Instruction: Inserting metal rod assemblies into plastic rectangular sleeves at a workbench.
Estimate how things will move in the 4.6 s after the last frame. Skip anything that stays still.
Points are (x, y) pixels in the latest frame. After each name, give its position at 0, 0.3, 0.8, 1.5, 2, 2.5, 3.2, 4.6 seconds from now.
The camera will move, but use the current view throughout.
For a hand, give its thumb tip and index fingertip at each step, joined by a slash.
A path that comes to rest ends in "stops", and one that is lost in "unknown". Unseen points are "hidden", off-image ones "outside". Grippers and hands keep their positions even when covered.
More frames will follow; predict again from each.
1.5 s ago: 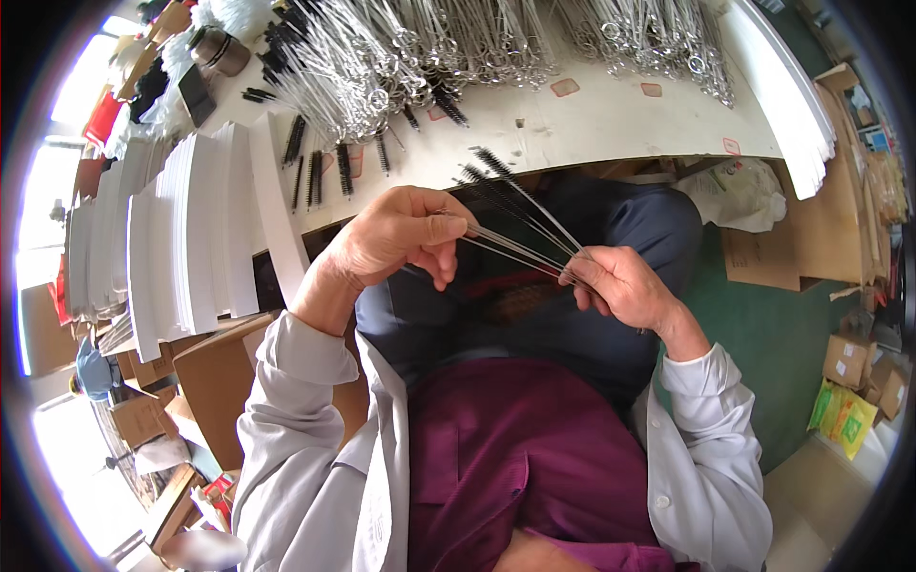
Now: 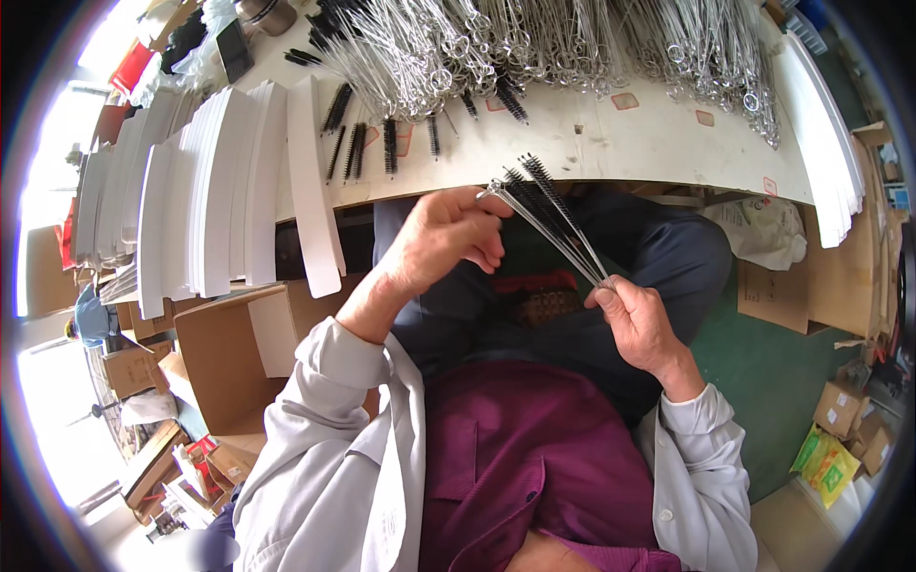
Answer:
bundle of wire brushes with black bristles: (564, 233) (541, 234) (523, 226) (526, 226) (488, 250) (484, 266) (497, 251) (521, 244)
long white sleeve box: (309, 186) (309, 186) (309, 186) (305, 172) (277, 164) (300, 156) (323, 160) (388, 164)
left hand: (501, 219)/(507, 218) (554, 239)/(558, 241) (550, 230)/(552, 237) (336, 224)/(309, 235) (313, 199)/(346, 165) (364, 160)/(386, 137) (398, 167)/(413, 155) (444, 174)/(468, 167)
right hand: (596, 290)/(594, 300) (579, 289)/(576, 306) (568, 272)/(562, 244) (566, 269)/(559, 252) (544, 291)/(524, 289) (538, 301)/(521, 312) (551, 284)/(543, 281) (536, 242)/(539, 245)

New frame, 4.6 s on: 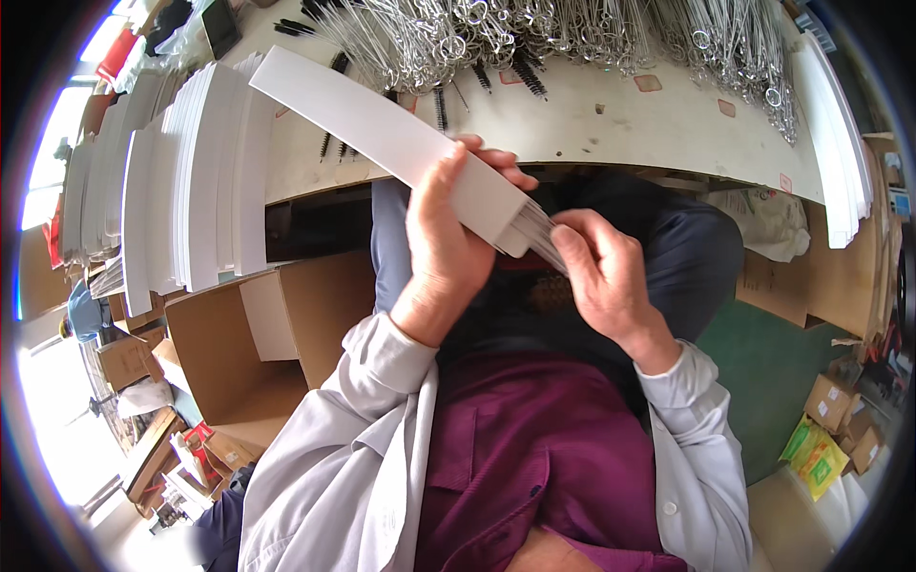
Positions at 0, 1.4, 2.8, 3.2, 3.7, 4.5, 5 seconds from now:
bundle of wire brushes with black bristles: (535, 229) (558, 256) hidden hidden hidden hidden hidden
long white sleeve box: (394, 140) (461, 296) (493, 284) (496, 279) (496, 285) stops
left hand: (453, 151)/(479, 144) (505, 301)/(500, 248) (519, 298)/(510, 232) (527, 292)/(519, 221) (524, 303)/(522, 241) (520, 290)/(504, 251) (523, 293)/(509, 245)
right hand: (552, 229)/(553, 230) (576, 232)/(569, 221) (538, 276)/(524, 254) (551, 263)/(537, 247) (542, 268)/(538, 265) (523, 260)/(524, 260) (524, 258)/(529, 260)

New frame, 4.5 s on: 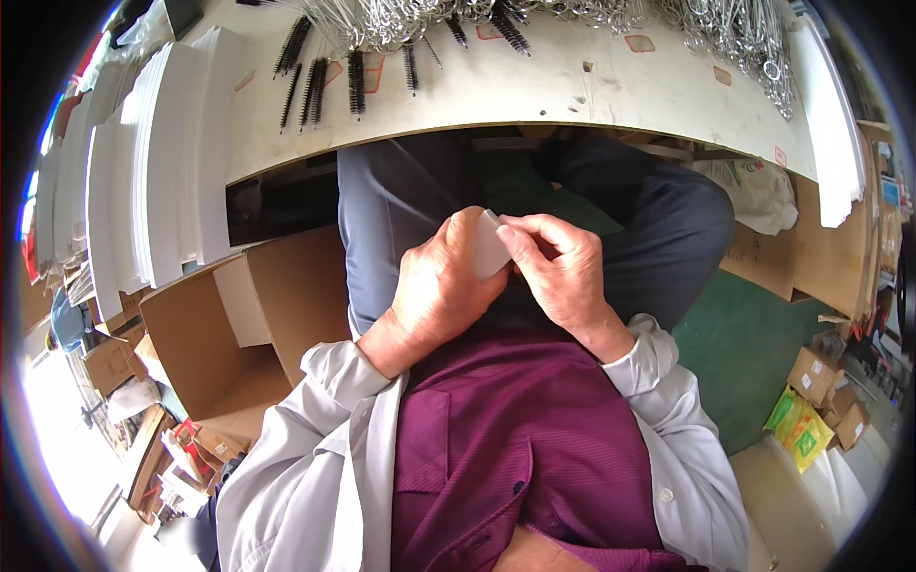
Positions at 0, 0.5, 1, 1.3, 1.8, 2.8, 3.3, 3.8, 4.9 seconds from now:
long white sleeve box: (472, 257) (476, 260) (479, 260) (479, 261) (478, 266) (473, 264) (459, 256) (197, 211) (100, 232)
left hand: (502, 261)/(483, 219) (505, 264)/(488, 213) (506, 265)/(491, 224) (506, 271)/(490, 223) (506, 279)/(488, 224) (498, 273)/(479, 219) (483, 274)/(467, 233) (220, 215)/(205, 206) (112, 211)/(97, 212)
right hand: (505, 229)/(506, 229) (505, 226)/(511, 228) (515, 219)/(517, 229) (515, 222)/(519, 235) (509, 225)/(520, 241) (488, 264)/(493, 211) (524, 214)/(520, 173) (564, 80)/(564, 73) (558, 81)/(560, 77)

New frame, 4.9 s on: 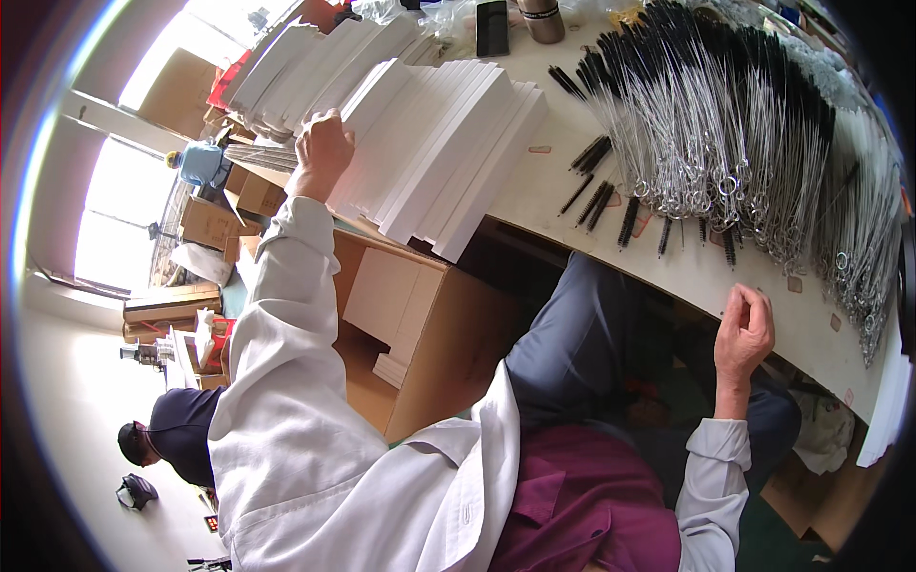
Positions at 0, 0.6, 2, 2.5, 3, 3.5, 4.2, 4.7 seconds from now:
long white sleeve box: (336, 136) (366, 127) stops
long white sleeve box: hidden hidden hidden (700, 347) (653, 340) (628, 340) stops
left hand: (354, 132)/(340, 119) (604, 261)/(620, 242) (708, 317)/(723, 304) (697, 392)/(751, 351) (651, 364)/(696, 325) (640, 364)/(681, 328) (633, 371)/(673, 336) (643, 369)/(674, 336)
right hand: (740, 291)/(742, 289) (779, 325)/(782, 322) unknown

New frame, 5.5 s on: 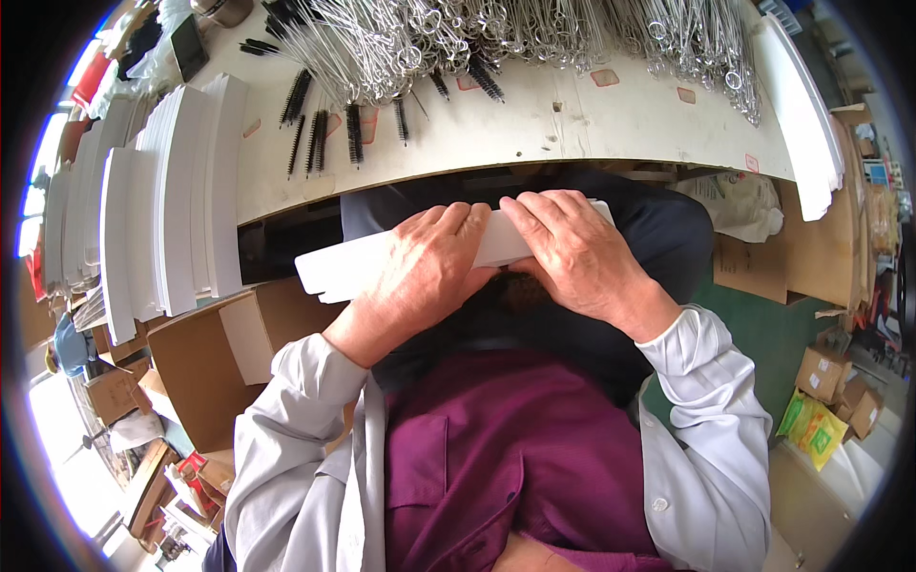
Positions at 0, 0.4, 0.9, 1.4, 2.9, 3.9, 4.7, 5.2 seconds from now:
long white sleeve box: (455, 246) (481, 180) (495, 131) (502, 141) (482, 228) (449, 280) (460, 284) (458, 287)
left hand: (483, 271)/(483, 207) (478, 218)/(473, 148) (476, 164)/(469, 104) (488, 168)/(476, 114) (404, 276)/(400, 214) (481, 294)/(463, 236) (486, 293)/(477, 254) (485, 285)/(462, 237)
right hand: (520, 256)/(514, 199) (570, 200)/(563, 138) (598, 145)/(580, 96) (597, 160)/(584, 106) (589, 206)/(567, 175) (498, 267)/(496, 265) (488, 276)/(490, 252) (478, 267)/(478, 257)

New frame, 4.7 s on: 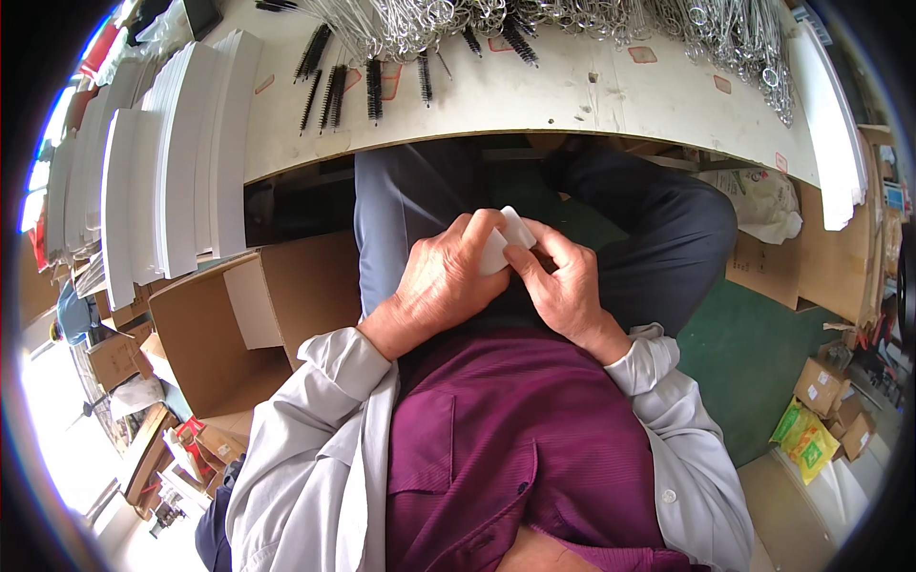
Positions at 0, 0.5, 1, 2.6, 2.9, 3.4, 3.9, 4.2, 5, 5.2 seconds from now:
long white sleeve box: (475, 255) (473, 257) (479, 259) (469, 256) (457, 260) (270, 127) (277, 120) stops
small bunch of black wire brushes: hidden hidden hidden hidden hidden hidden hidden (348, 25) outside outside
left hand: (502, 266)/(497, 224) (502, 257)/(482, 205) (501, 265)/(484, 225) (495, 257)/(476, 217) (483, 280)/(457, 218) (286, 65)/(245, 87) (358, 72)/(347, 74) (360, 70)/(352, 74) outside (206, 16)/(227, 16)
right hand: (508, 248)/(510, 223) (497, 238)/(498, 228) (510, 228)/(512, 233) (489, 254)/(491, 211) (524, 205)/(520, 183) (578, 93)/(580, 86) (580, 97)/(579, 90) (579, 98)/(580, 90) (337, 87)/(347, 54) (334, 45)/(365, 31)

